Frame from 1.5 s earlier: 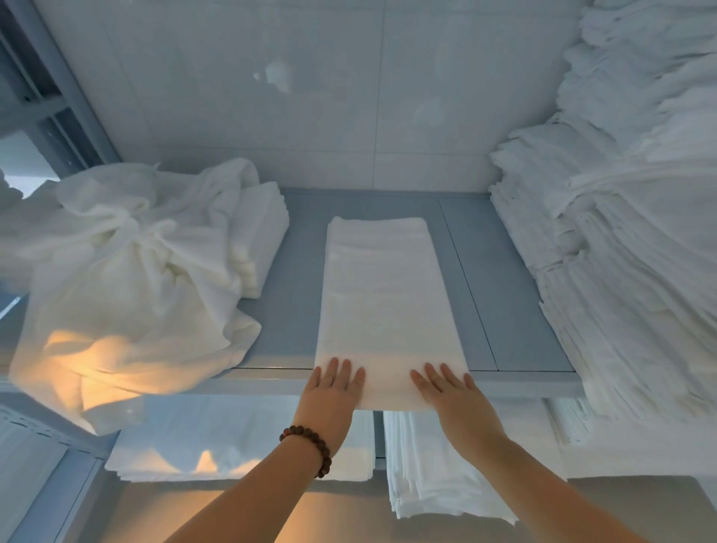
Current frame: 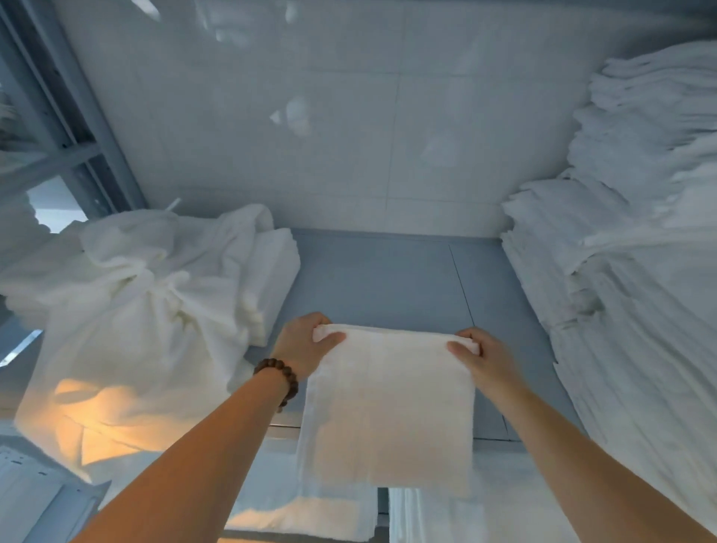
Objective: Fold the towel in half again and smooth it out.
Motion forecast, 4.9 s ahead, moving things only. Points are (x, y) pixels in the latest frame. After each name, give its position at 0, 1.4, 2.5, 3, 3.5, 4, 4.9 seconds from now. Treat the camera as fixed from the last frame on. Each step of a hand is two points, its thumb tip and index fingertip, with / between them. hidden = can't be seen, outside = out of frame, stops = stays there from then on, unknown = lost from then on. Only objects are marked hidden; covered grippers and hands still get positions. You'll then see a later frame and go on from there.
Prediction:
white towel: (389, 403) (383, 404) (386, 374) (378, 380) (445, 363) (453, 351) (477, 329)
left hand: (343, 332)/(329, 336) (356, 363)/(351, 336) (379, 369)/(374, 343) (354, 388)/(345, 355) (452, 380)/(435, 344) (452, 390)/(461, 352) (468, 370)/(458, 333)
right hand: (449, 345)/(453, 346) (408, 363)/(411, 338) (382, 368)/(385, 342) (401, 394)/(407, 363) (490, 375)/(501, 354) (479, 394)/(485, 360) (496, 371)/(501, 346)

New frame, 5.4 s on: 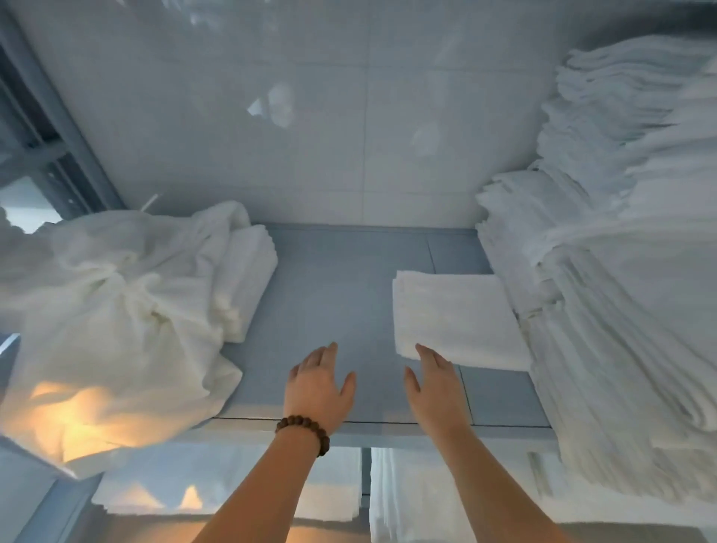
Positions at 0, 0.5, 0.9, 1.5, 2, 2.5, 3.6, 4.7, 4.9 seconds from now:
white towel with small tag: (151, 313) (151, 313) (151, 313) (151, 313) (160, 314) (156, 308) (334, 349) (237, 344) (230, 336)
left hand: (350, 367)/(331, 338) (247, 366)/(222, 340) (134, 376)/(108, 350) (66, 330)/(58, 303) (71, 299)/(81, 285) (108, 262)/(101, 264) (277, 299)/(253, 306) (214, 235)/(215, 242) (172, 218)/(177, 223)
right hand: (408, 366)/(419, 341) (303, 362)/(315, 333) (197, 374)/(210, 340) (103, 329)/(102, 296) (133, 272)/(122, 256) (183, 221)/(174, 211) (492, 324)/(493, 341) (297, 294)/(303, 281) (304, 295)/(312, 287)

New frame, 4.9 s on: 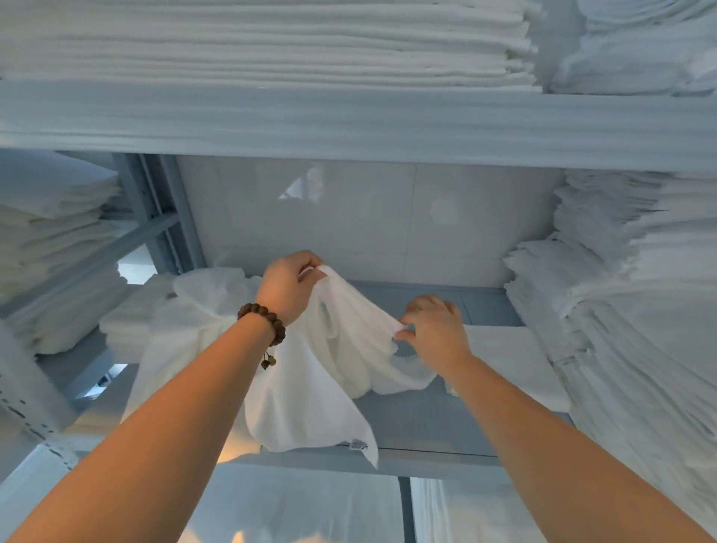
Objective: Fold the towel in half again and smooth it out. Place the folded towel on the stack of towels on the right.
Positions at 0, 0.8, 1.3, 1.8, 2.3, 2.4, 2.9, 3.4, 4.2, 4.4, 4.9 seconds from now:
white towel with small tag: (325, 364) (346, 397) (339, 405) (340, 400) (363, 364) (368, 363) (370, 382) (375, 372) (392, 380) (401, 392) (392, 410)
left hand: (319, 270)/(322, 273) (358, 322)/(351, 325) (326, 306)/(329, 302) (344, 312)/(344, 314) (298, 307)/(314, 307) (295, 305)/(306, 307) (359, 302)/(353, 310) (335, 309)/(343, 307) (351, 289)/(348, 309) (395, 302)/(384, 327) (394, 321)/(388, 342)
right hand: (395, 328)/(398, 324) (378, 331)/(378, 330) (417, 308)/(424, 317) (359, 311)/(360, 311) (427, 286)/(430, 294) (441, 288)/(444, 296) (380, 320)/(380, 314) (409, 300)/(410, 302) (489, 289)/(491, 302) (418, 301)/(418, 312) (403, 347)/(385, 337)

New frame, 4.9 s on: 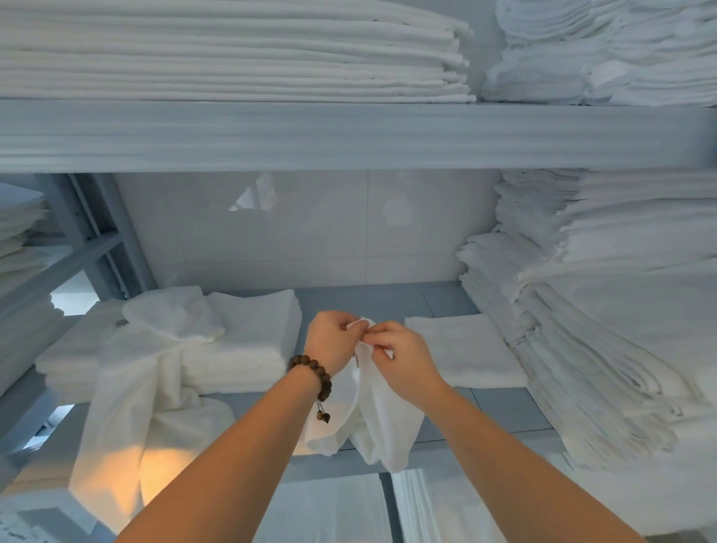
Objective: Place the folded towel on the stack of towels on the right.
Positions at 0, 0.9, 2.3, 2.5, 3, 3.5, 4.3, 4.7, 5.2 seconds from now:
white towel with small tag: (370, 409) (320, 420) (144, 525) (163, 527) outside (286, 508) outside outside outside
left hand: (364, 322)/(361, 342) (277, 319)/(276, 315) outside outside outside (54, 432)/(80, 415) (161, 433)/(160, 437) (260, 453)/(263, 440) (334, 464)/(329, 448)
right hand: (376, 345)/(357, 338) (299, 358)/(299, 351) (371, 511)/(366, 491) (398, 457)/(389, 451) (437, 407)/(440, 404) (479, 378)/(485, 390) (511, 407)/(527, 419) (423, 444)/(426, 446) (348, 465)/(348, 470)

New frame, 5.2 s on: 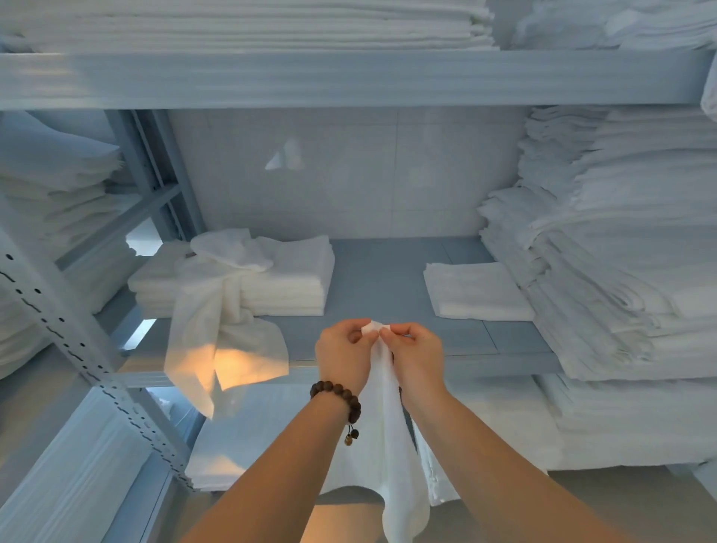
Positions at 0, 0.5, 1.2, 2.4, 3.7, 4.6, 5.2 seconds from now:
white towel with small tag: (387, 431) (366, 429) (323, 400) (372, 373) (370, 370) (391, 310) (389, 325)
left hand: (373, 328)/(369, 320) (361, 334)/(360, 325) (278, 308)/(291, 302) (294, 292)/(297, 270) (320, 306)/(323, 305) (344, 242)/(342, 249) (349, 267)/(355, 257)
right hand: (383, 329)/(384, 330) (374, 341)/(359, 335) (418, 352)/(417, 343) (464, 277)/(462, 274) (446, 311)/(449, 312) (428, 240)/(432, 246) (421, 264)/(421, 259)

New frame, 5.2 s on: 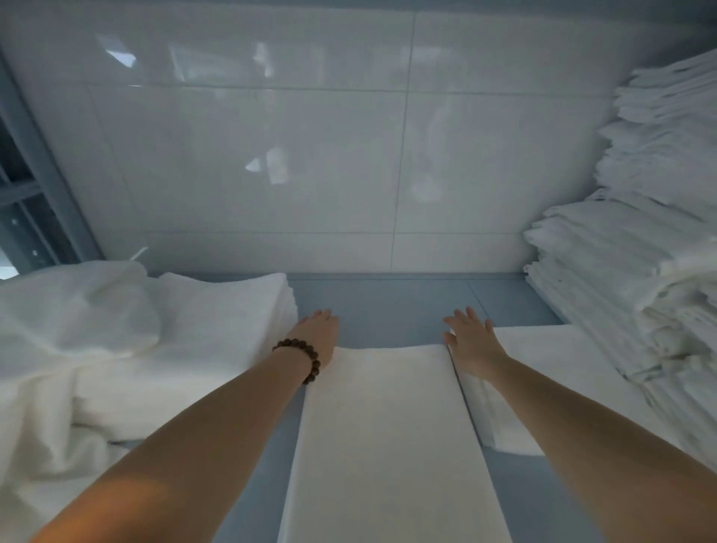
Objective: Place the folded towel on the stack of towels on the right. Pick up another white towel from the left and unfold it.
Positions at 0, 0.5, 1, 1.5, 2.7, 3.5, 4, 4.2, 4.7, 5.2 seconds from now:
white towel with small tag: (390, 448) (392, 505) (389, 474) (383, 418) (383, 417) (391, 421) (400, 446) (396, 437) (394, 443) (392, 452)
left hand: (320, 333)/(332, 312) (381, 468)/(375, 422) (372, 461)/(372, 416) (367, 372)/(365, 347) (300, 532)/(299, 532) (268, 542)/(301, 507) (330, 533)/(338, 514) (322, 509)/(331, 486) (339, 454)/(333, 445) (313, 439)/(318, 428)
right hand: (448, 328)/(445, 316) (403, 463)/(405, 418) (388, 458)/(399, 412) (378, 372)/(385, 344) outside outside/(490, 510) outside/(506, 526) outside/(491, 526) (468, 510)/(456, 459) (419, 507)/(414, 454)

